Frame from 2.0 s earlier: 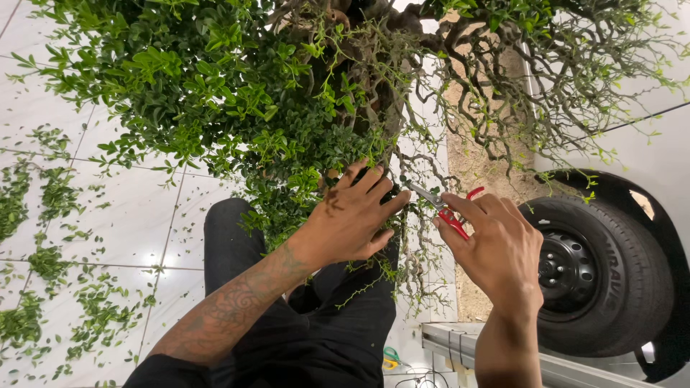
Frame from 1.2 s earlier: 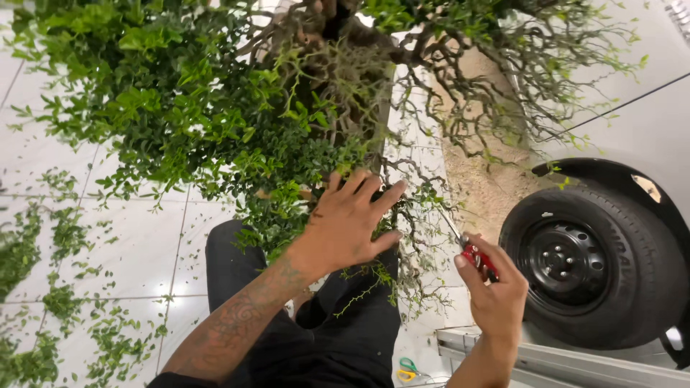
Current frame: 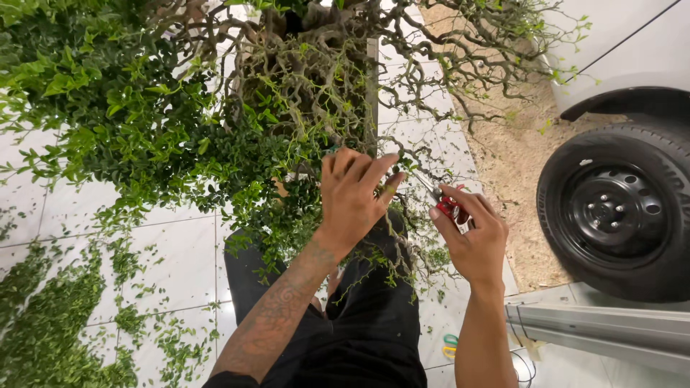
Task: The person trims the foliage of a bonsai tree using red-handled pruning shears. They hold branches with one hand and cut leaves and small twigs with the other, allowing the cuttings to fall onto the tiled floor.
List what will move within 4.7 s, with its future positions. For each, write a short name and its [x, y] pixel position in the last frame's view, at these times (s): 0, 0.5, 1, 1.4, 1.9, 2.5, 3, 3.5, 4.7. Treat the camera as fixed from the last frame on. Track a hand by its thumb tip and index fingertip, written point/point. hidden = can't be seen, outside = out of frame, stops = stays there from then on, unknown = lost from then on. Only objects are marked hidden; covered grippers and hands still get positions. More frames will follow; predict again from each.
red-handled pruning shears: [444, 200] [436, 208] [427, 210] [425, 209] [423, 208] [421, 209] [415, 205] [433, 199] [427, 196]
left hand: [401, 173]/[394, 158] [414, 173]/[413, 163] [386, 176]/[388, 174] [381, 174]/[383, 174] [382, 177]/[382, 176] [376, 185]/[378, 186] [372, 187]/[373, 188] [373, 188]/[373, 190] [377, 193]/[375, 189]
right hand: [432, 206]/[442, 187] [425, 214]/[437, 194] [416, 217]/[427, 199] [416, 215]/[425, 198] [411, 214]/[422, 199] [413, 214]/[423, 200] [404, 212]/[415, 194] [424, 208]/[434, 192] [421, 206]/[423, 186]

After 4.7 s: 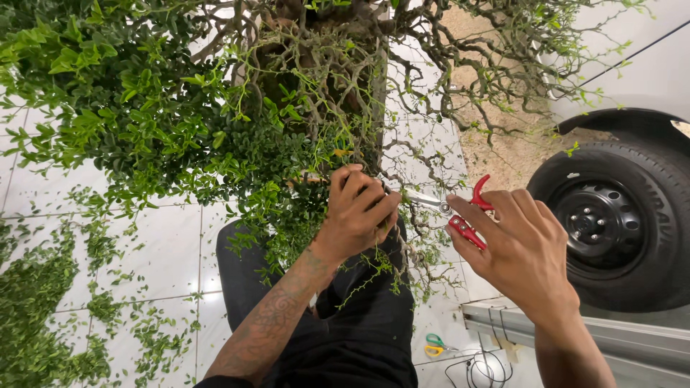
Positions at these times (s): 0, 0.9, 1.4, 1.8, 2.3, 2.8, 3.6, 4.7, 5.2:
red-handled pruning shears: [454, 211] [446, 224] [443, 223] [453, 214] [442, 205] [458, 226] [428, 234] [431, 257] [439, 245]
left hand: [396, 201]/[396, 198] [399, 195]/[392, 194] [396, 196]/[395, 195] [394, 200]/[396, 202] [394, 203]/[395, 200] [400, 196]/[393, 190] [403, 197]/[398, 190] [400, 207]/[397, 178] [405, 201]/[403, 177]
right hand: [446, 221]/[452, 201] [437, 232]/[446, 211] [433, 232]/[441, 212] [444, 224]/[453, 204] [438, 217]/[440, 195] [450, 239]/[460, 216] [425, 243]/[428, 227] [431, 268]/[430, 252] [426, 255]/[446, 235]

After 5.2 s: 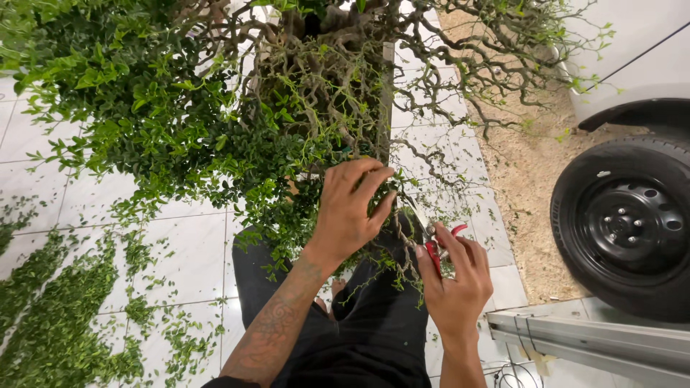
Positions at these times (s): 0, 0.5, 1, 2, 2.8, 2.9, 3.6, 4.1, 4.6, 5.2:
red-handled pruning shears: [431, 237] [423, 219] [428, 231] [421, 219] [429, 230] [423, 231] [420, 228] [426, 246] [416, 221] [417, 228]
left hand: [396, 194]/[391, 171] [388, 194]/[384, 186] [384, 189]/[379, 183] [385, 183]/[383, 180] [386, 185]/[384, 179] [385, 186]/[386, 178] [385, 188]/[388, 182] [377, 188]/[378, 179] [381, 183]/[386, 180] [371, 183]/[376, 173]
right hand: [419, 247]/[437, 227] [416, 225]/[430, 207] [417, 241]/[431, 222] [413, 221]/[428, 208] [418, 238]/[433, 219] [414, 242]/[424, 221] [411, 238]/[422, 218] [416, 258]/[428, 237] [408, 225]/[420, 207] [411, 231]/[423, 212]

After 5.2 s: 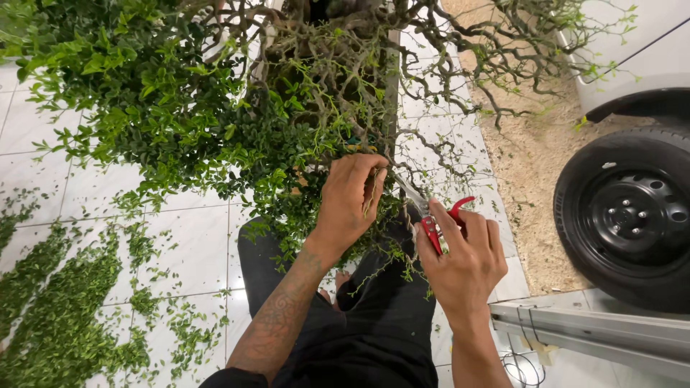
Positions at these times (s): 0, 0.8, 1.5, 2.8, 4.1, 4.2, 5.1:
left hand: [382, 171]/[387, 161] [371, 168]/[381, 155] [375, 169]/[380, 156] [378, 178]/[380, 163] [369, 166]/[375, 151] [369, 163]/[374, 148] [367, 162]/[370, 146]

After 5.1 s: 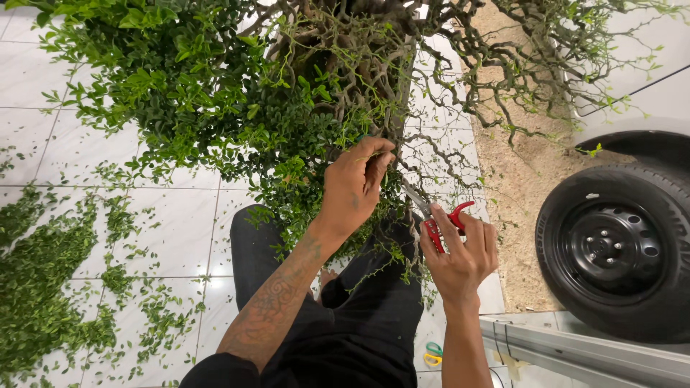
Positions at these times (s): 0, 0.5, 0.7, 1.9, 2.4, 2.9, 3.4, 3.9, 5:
red-handled pruning shears: [430, 218] [424, 217] [418, 221] [433, 216] [427, 221] [442, 233] [422, 236] [395, 226] [403, 260]
left hand: [387, 159]/[391, 145] [387, 161]/[391, 147] [385, 161]/[389, 147] [394, 162]/[398, 148] [393, 161]/[396, 145] [400, 184]/[404, 160] [388, 177]/[387, 171] [383, 176]/[384, 178] [395, 172]/[385, 164]
right hand: [426, 221]/[436, 205] [418, 219]/[429, 202] [413, 227]/[421, 212] [428, 220]/[436, 204] [422, 225]/[429, 212] [431, 240]/[446, 219] [426, 246]/[412, 237] [405, 225]/[386, 227] [414, 259]/[388, 251]

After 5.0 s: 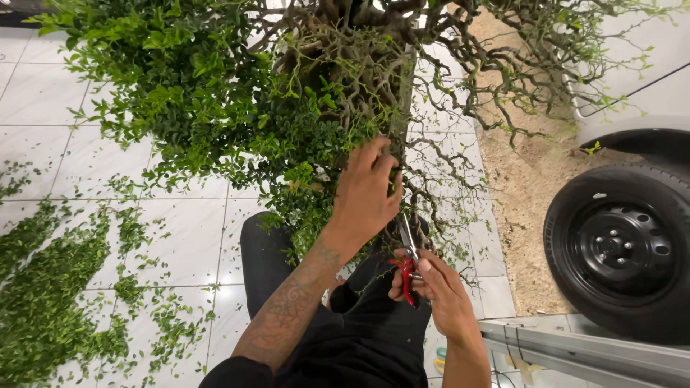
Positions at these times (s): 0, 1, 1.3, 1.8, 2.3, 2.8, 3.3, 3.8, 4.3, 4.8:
red-handled pruning shears: [411, 261] [414, 223] [412, 217] [413, 214] [418, 227] [417, 251] [417, 248] [412, 245] [418, 241] [414, 246]
left hand: [400, 176]/[390, 168] [392, 166]/[394, 161] [395, 169]/[392, 168] [401, 165]/[397, 165] [396, 165]/[398, 158] [401, 180]/[396, 168] [396, 167]/[390, 168] [405, 178]/[391, 164] [404, 176]/[415, 143] [385, 182]/[419, 147]
right hand: [422, 259]/[396, 252] [433, 221]/[394, 227] [433, 218]/[393, 218] [432, 214]/[394, 215] [437, 226]/[398, 227] [434, 248]/[400, 253] [434, 246]/[398, 249] [430, 241]/[395, 245] [437, 240]/[399, 241] [434, 245]/[396, 247]

